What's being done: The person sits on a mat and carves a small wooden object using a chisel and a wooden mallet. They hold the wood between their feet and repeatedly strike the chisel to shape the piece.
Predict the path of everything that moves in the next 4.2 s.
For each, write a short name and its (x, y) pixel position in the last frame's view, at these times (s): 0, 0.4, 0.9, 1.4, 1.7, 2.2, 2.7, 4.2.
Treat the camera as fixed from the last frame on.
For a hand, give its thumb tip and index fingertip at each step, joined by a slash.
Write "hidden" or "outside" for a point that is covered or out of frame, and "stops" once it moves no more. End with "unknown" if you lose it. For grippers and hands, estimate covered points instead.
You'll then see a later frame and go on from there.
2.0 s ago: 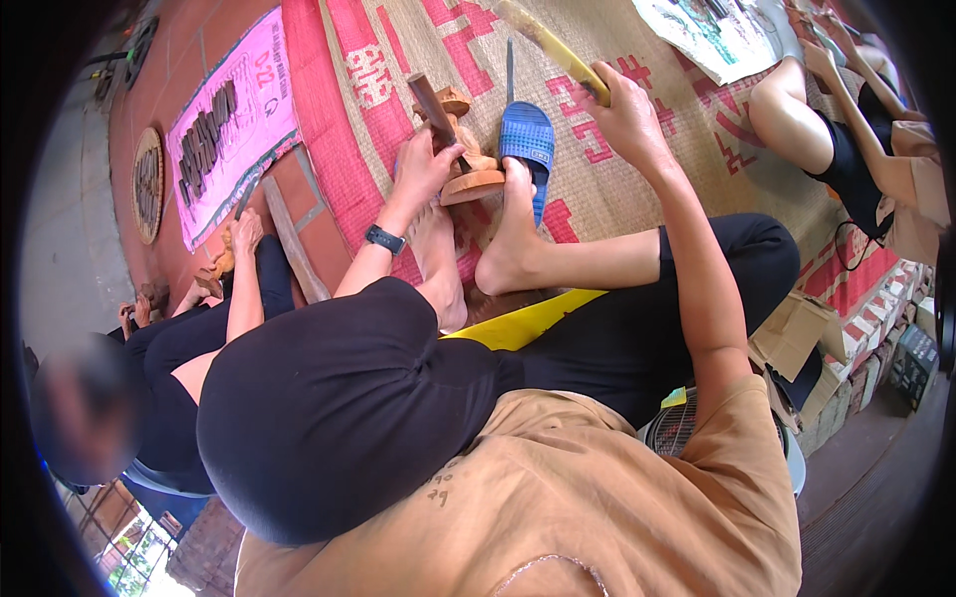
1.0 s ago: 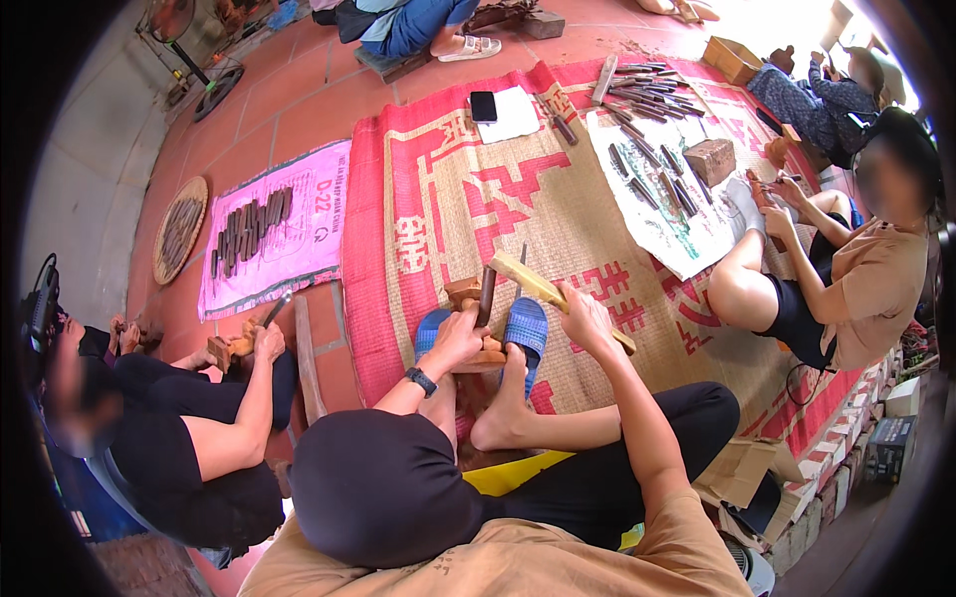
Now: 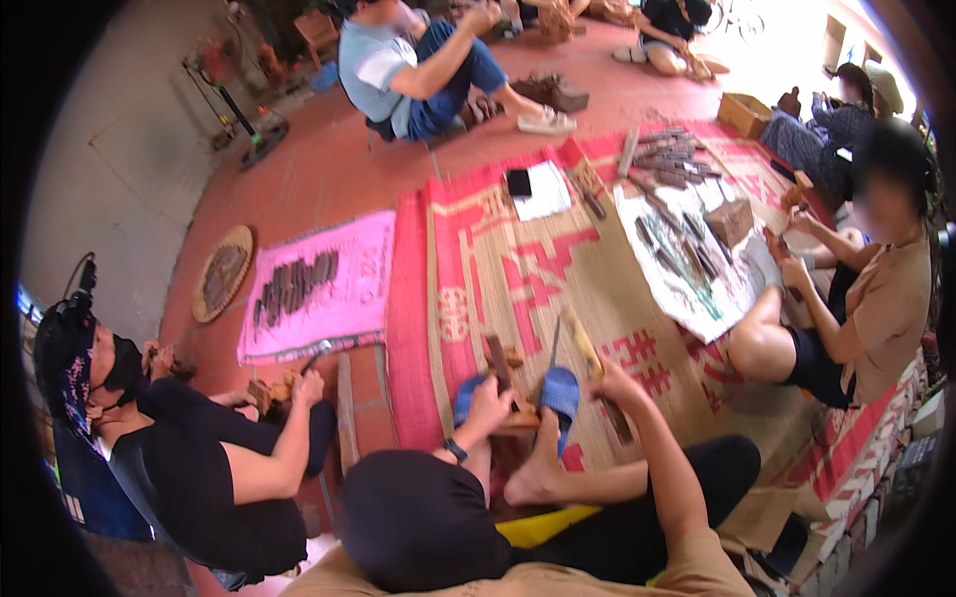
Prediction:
flat wooden mallet stick: (595, 370) (549, 264) (537, 315) (488, 318) (592, 346) (599, 359) (595, 367) (589, 374)
dark-handled chisel: (500, 367) (481, 378) (467, 386) (461, 386) (488, 371) (492, 363) (493, 366) (500, 373)
left hand: (513, 390)/(505, 379) (500, 397)/(494, 390) (487, 403)/(481, 397) (485, 403)/(479, 396) (508, 391)/(500, 382) (506, 384)/(500, 377) (507, 389)/(500, 377) (511, 393)/(504, 379)
right hand: (579, 383)/(584, 370) (537, 247)/(544, 247) (520, 319)/(527, 310) (498, 341)/(487, 311) (590, 372)/(595, 354) (598, 379)/(605, 365) (594, 386)/(603, 375) (593, 395)/(602, 383)

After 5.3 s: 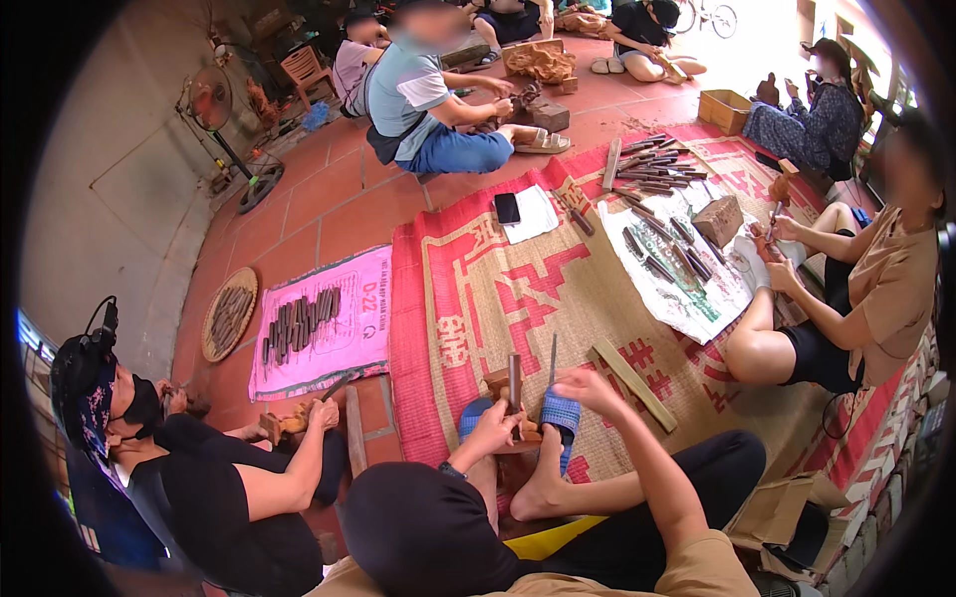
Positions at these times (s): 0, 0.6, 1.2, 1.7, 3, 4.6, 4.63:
dark-handled chisel: (515, 388) (551, 380) (561, 374) (580, 361) (588, 362) (581, 355) (581, 354)
left hand: (520, 416)/(520, 407) (530, 422)/(527, 428) (528, 418)/(524, 428) (525, 414)/(523, 415) (507, 333)/(520, 298) (513, 446)/(534, 425) (514, 446)/(534, 425)
right hand: (555, 391)/(555, 378) (542, 377)/(547, 376) (551, 373)/(554, 369) (571, 361)/(573, 357) (572, 369)/(583, 360) (560, 361)/(571, 353) (559, 362)/(569, 353)

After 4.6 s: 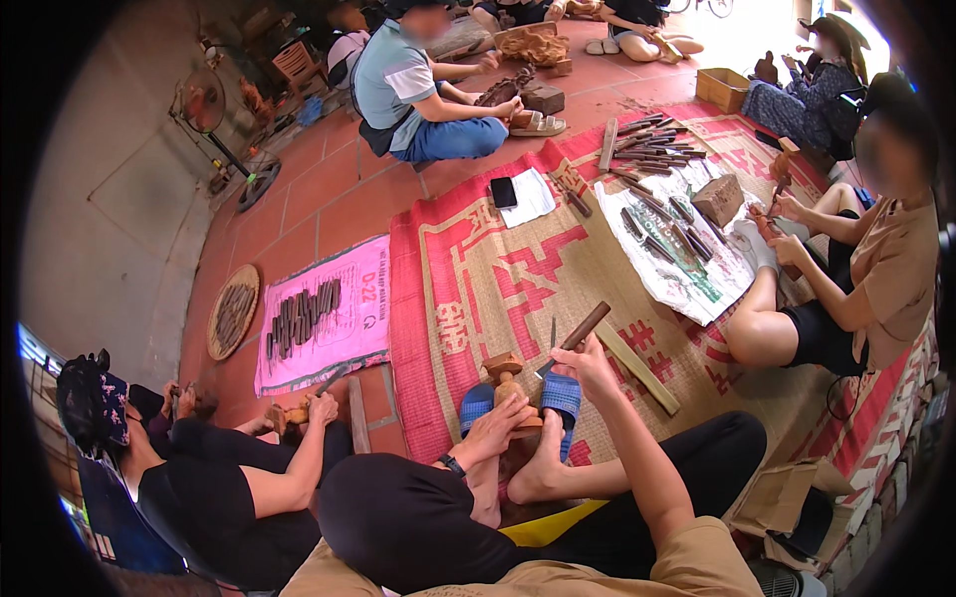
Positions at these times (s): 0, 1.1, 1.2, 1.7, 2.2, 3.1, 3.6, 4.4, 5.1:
dark-handled chisel: (577, 337) (572, 337) (572, 335) (572, 339) (576, 335) (576, 331) (570, 254) (579, 333) (580, 346)
right hand: (555, 346)/(566, 337) (552, 350)/(562, 341) (551, 352)/(561, 343) (552, 355)/(562, 344) (555, 352)/(565, 341) (562, 350)/(562, 339) (556, 267)/(569, 258) (566, 340)/(563, 335) (560, 360)/(564, 352)

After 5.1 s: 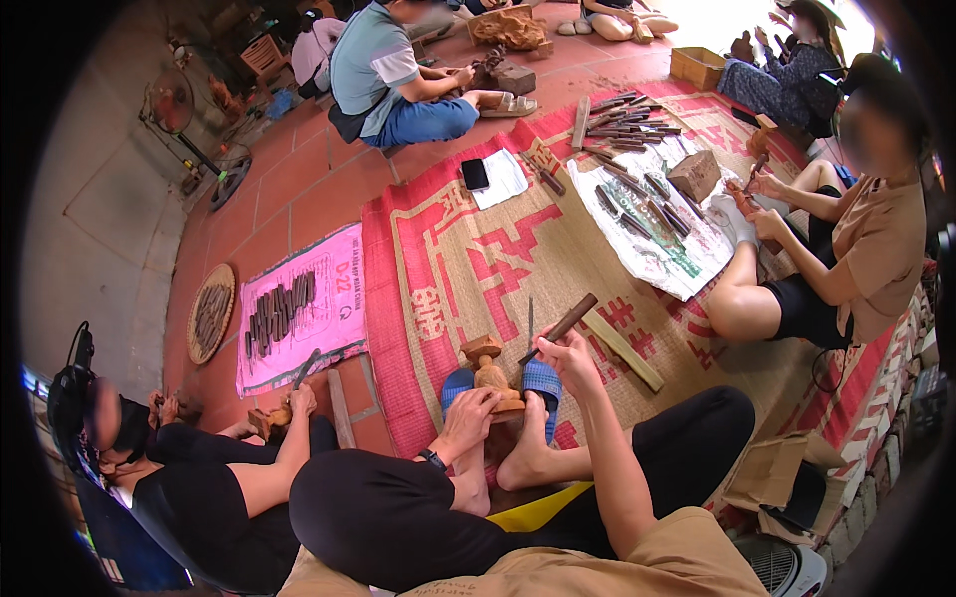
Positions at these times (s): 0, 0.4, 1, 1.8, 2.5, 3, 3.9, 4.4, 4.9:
dark-handled chisel: (562, 325) (557, 320) (552, 330) (547, 334) (562, 331) (556, 333) (555, 333) (552, 333) (545, 336)
right hand: (541, 340)/(546, 332) (537, 331)/(540, 327) (531, 341)/(537, 337) (527, 347)/(535, 340) (538, 337)/(544, 334) (531, 340)/(539, 338) (528, 342)/(534, 340) (527, 341)/(532, 342) (523, 347)/(525, 344)

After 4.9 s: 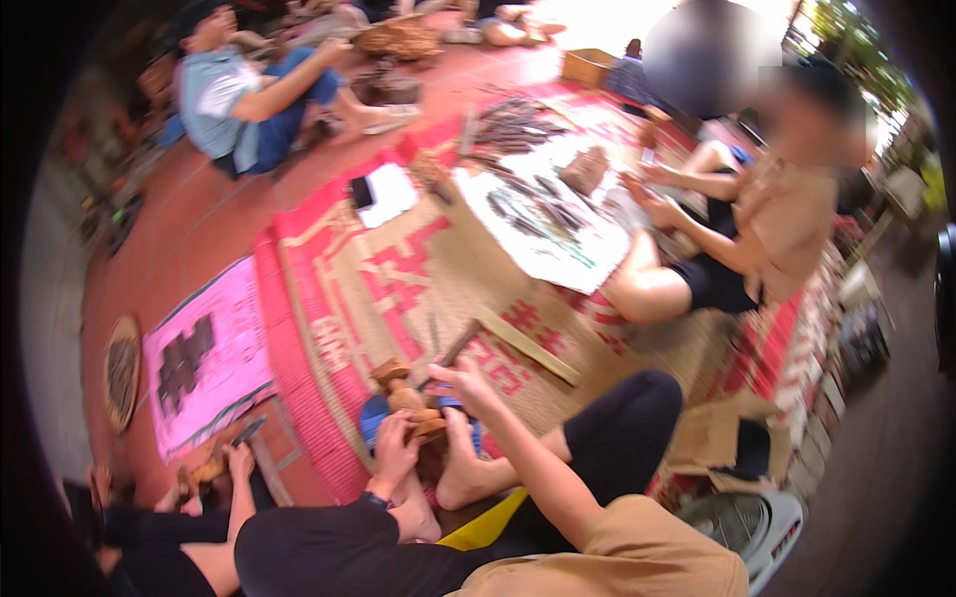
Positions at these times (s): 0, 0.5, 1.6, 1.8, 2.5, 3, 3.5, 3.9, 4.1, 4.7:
dark-handled chisel: (453, 351) (458, 349) (464, 350) (460, 355) (428, 345) (436, 345) (429, 363) (425, 368) stops
left hand: (422, 438)/(414, 427) (425, 437)/(423, 421) (428, 439)/(419, 423) (431, 436)/(416, 415) (435, 437)/(400, 403) (428, 434)/(394, 399) stops
right hand: (432, 365)/(434, 361) (439, 363)/(442, 359) (442, 362)/(446, 358) (440, 367)/(443, 364) (415, 369)/(418, 364) (417, 370)/(419, 366) (419, 388)/(422, 383) (417, 397)/(420, 389) stops

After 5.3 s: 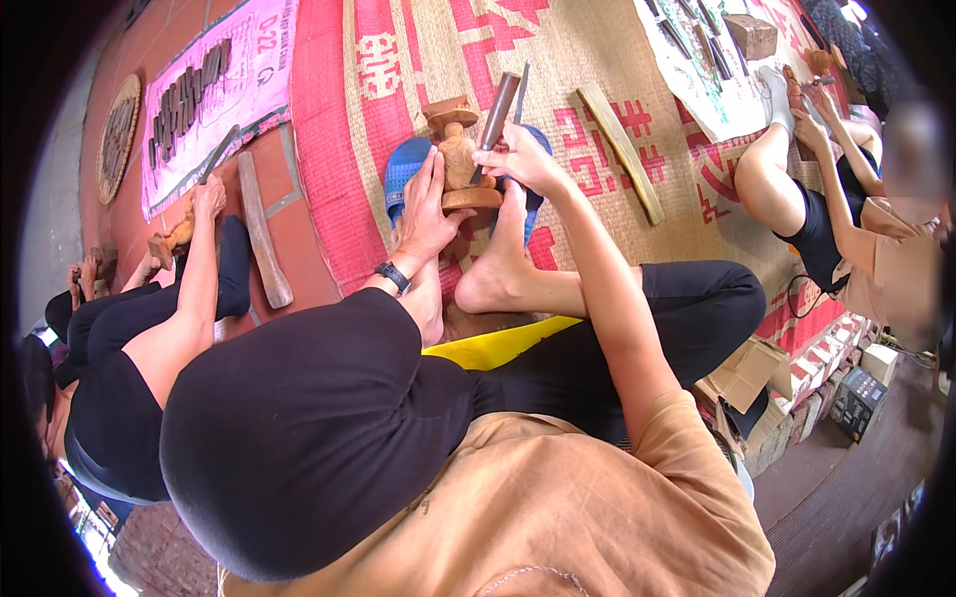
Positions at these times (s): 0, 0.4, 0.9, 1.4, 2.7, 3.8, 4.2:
dark-handled chisel: (496, 122) (485, 129) (494, 127) (507, 121) (475, 121) (464, 125) (464, 125)
right hand: (473, 155)/(478, 144) (473, 166)/(476, 151) (474, 160)/(483, 150) (473, 151)/(478, 145) (458, 155)/(466, 143) (453, 164)/(467, 147) (450, 161)/(466, 142)

